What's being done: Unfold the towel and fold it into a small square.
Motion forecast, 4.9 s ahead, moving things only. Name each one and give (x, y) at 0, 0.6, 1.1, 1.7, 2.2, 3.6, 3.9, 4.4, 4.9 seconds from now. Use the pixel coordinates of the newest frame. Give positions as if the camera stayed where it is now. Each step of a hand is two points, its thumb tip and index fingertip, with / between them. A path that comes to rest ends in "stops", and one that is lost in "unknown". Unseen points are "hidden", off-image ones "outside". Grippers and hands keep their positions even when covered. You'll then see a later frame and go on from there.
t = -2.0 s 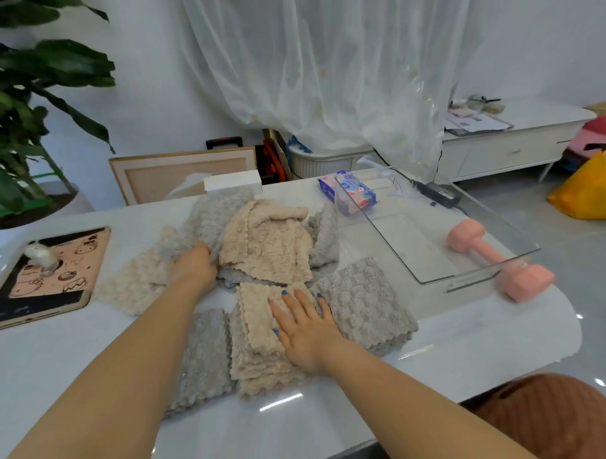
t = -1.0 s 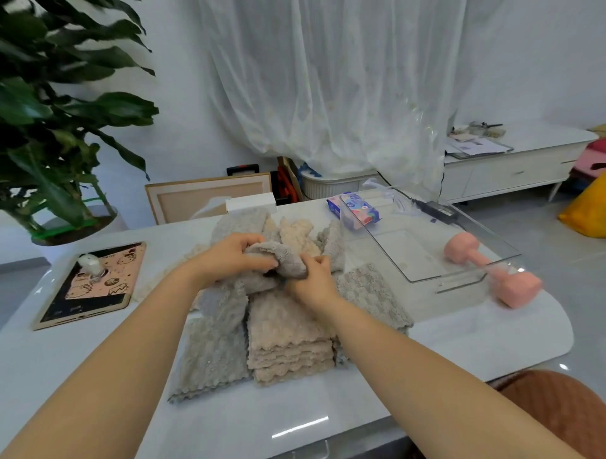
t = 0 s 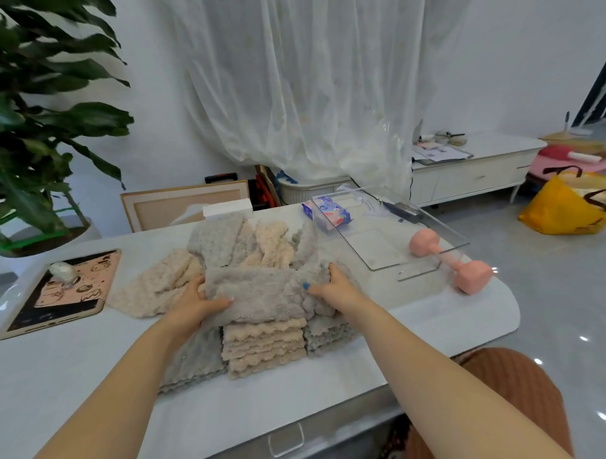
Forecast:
grey textured towel: (265, 293) (266, 297) (269, 298) (269, 293) (172, 271) (68, 398) (38, 398) (21, 424) (14, 369)
left hand: (234, 298)/(218, 275) (219, 315)/(194, 276) (224, 311)/(218, 323) (225, 292)/(224, 300) (116, 274)/(123, 267) outside outside outside outside
right hand: (301, 285)/(319, 267) (320, 295)/(332, 263) (328, 287)/(335, 274) (327, 287)/(334, 284) (249, 241)/(245, 244) (140, 371)/(152, 370) (109, 365)/(119, 358) (100, 408)/(109, 399) (105, 361)/(106, 327)

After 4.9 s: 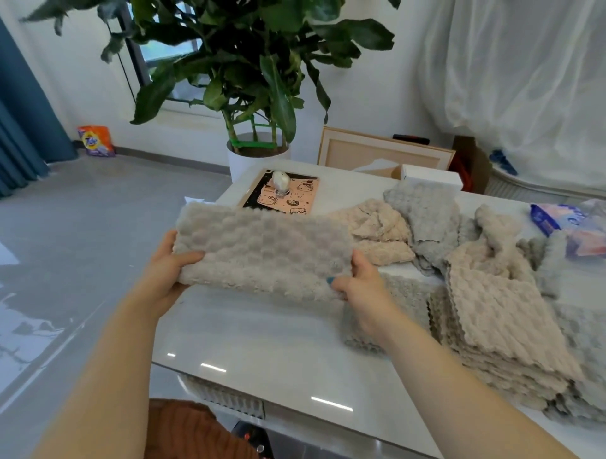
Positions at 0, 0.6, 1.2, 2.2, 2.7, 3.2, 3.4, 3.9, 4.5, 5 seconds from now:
grey textured towel: (262, 252) (245, 301) (257, 306) (255, 304) (258, 304) (263, 307) (259, 308) (258, 307) (270, 305) (292, 307)
left hand: (203, 254)/(197, 231) (211, 270)/(194, 258) (193, 268)/(190, 259) (188, 273)/(179, 251) (187, 271)/(198, 259) (245, 280)/(246, 262) (255, 293)/(252, 268) (237, 296)/(226, 270) (234, 282)/(230, 271) (307, 301)/(307, 288)
right hand: (328, 285)/(332, 252) (309, 319)/(294, 315) (324, 287)/(323, 286) (323, 275)/(324, 281) (327, 281)/(327, 275) (289, 290)/(287, 265) (271, 303)/(276, 275) (280, 309)/(294, 277) (297, 321)/(300, 304) (325, 297)/(324, 294)

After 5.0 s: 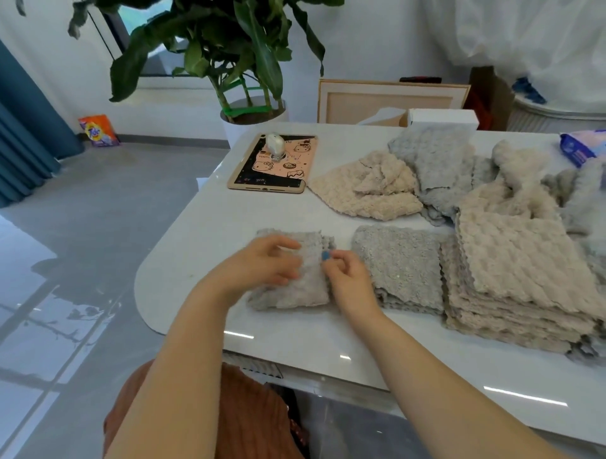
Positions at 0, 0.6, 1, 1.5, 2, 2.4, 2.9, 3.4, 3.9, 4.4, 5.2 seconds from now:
grey textured towel: (296, 272) (294, 268) (293, 263) (389, 232) (398, 254) (393, 260) (403, 260) stops
grey textured towel: (432, 159) (432, 159) (432, 159) (432, 159) (432, 159) (432, 159) (432, 159) (432, 159) (448, 149) (479, 166) (389, 187)
left hand: (302, 263)/(303, 250) (283, 257)/(268, 263) (300, 255)/(297, 255) (385, 215)/(365, 213) (390, 250)/(374, 208) (382, 252)/(366, 225) (407, 280)/(398, 238) (431, 204)/(415, 204) (449, 164)/(450, 159) (478, 161)/(509, 157) (348, 179)/(354, 170)
right hand: (324, 258)/(324, 255) (332, 273)/(330, 248) (322, 262)/(327, 249) (421, 229)/(450, 196) (419, 277)/(420, 240) (418, 274)/(427, 241) (492, 236)/(480, 212) (483, 260)/(481, 231) (484, 258)/(483, 228) (482, 256)/(485, 227) (488, 154)/(476, 156)

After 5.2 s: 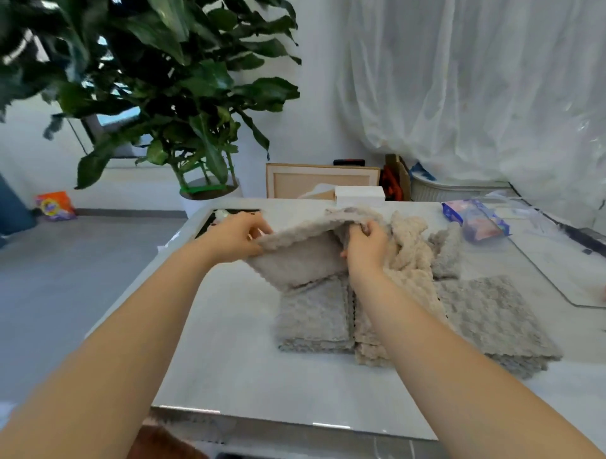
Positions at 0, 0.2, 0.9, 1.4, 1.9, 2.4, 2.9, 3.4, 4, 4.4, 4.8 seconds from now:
grey textured towel: (303, 251) (260, 234) (210, 310) (210, 317) (209, 319) (208, 322) (207, 322) (202, 317) (223, 312) (223, 297) (228, 268)
left hand: (264, 248)/(268, 241) (194, 230)/(196, 239) (138, 265)/(145, 265) (143, 307)/(139, 309) (140, 352)/(137, 323) (147, 318)/(125, 329) (150, 322)/(129, 328) (152, 305)/(142, 304) (195, 279)/(201, 280) (221, 326)/(193, 306) (210, 266)/(217, 266)
right hand: (358, 227)/(351, 228) (292, 209)/(286, 206) (249, 251)/(241, 240) (250, 273)/(242, 272) (264, 305)/(258, 304) (253, 311)/(256, 308) (219, 323)/(232, 296) (216, 320)/(225, 296) (226, 289)/(237, 298) (215, 281)/(213, 277) (227, 222)/(221, 220)

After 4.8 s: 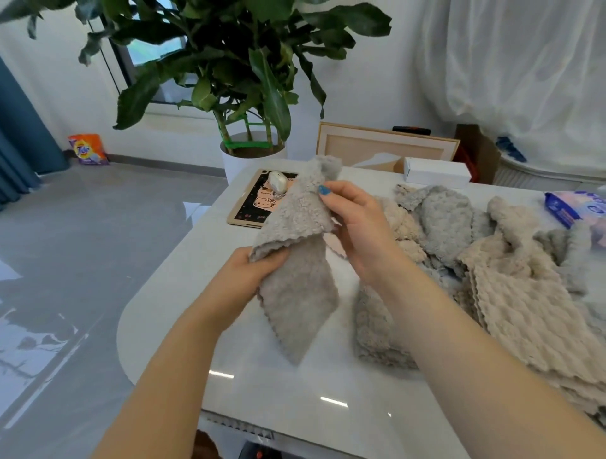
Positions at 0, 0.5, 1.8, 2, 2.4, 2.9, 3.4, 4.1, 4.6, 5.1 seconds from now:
grey textured towel: (298, 248) (287, 285) (277, 306) (280, 296) (337, 274) (418, 281) outside outside outside outside
left hand: (288, 247)/(297, 248) (263, 258)/(263, 265) (262, 287)/(239, 281) (273, 280)/(262, 277) (331, 258)/(321, 244) (414, 282)/(411, 269) outside/(562, 287) outside outside outside
right hand: (319, 192)/(316, 189) (309, 256)/(310, 250) (303, 293)/(313, 296) (298, 300)/(305, 297) (363, 287)/(369, 253) (516, 291)/(478, 308) outside outside outside outside

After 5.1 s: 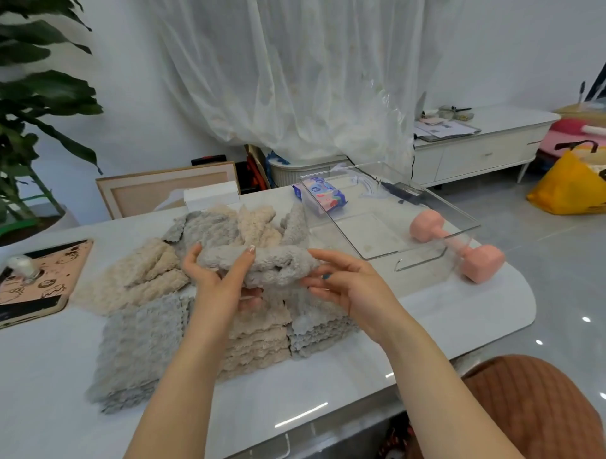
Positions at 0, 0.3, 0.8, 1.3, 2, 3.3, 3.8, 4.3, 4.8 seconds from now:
grey textured towel: (260, 265) (289, 258) (313, 283) (315, 287) (313, 285) (319, 284) (314, 288) (303, 291) (297, 284)
left hand: (251, 246)/(211, 237) (267, 274)/(261, 262) (292, 257)/(265, 240) (311, 282)/(308, 264) (288, 268)/(293, 268) (320, 271)/(311, 250) (323, 308)/(299, 264) (258, 289)/(245, 269) (258, 292)/(245, 269)
right hand: (325, 284)/(305, 255) (329, 255)/(330, 251) (347, 277)/(332, 268) (351, 285)/(339, 279) (342, 292)/(325, 254) (335, 280)/(319, 253) (334, 294)/(323, 264) (283, 294)/(280, 276) (284, 256)/(281, 260)

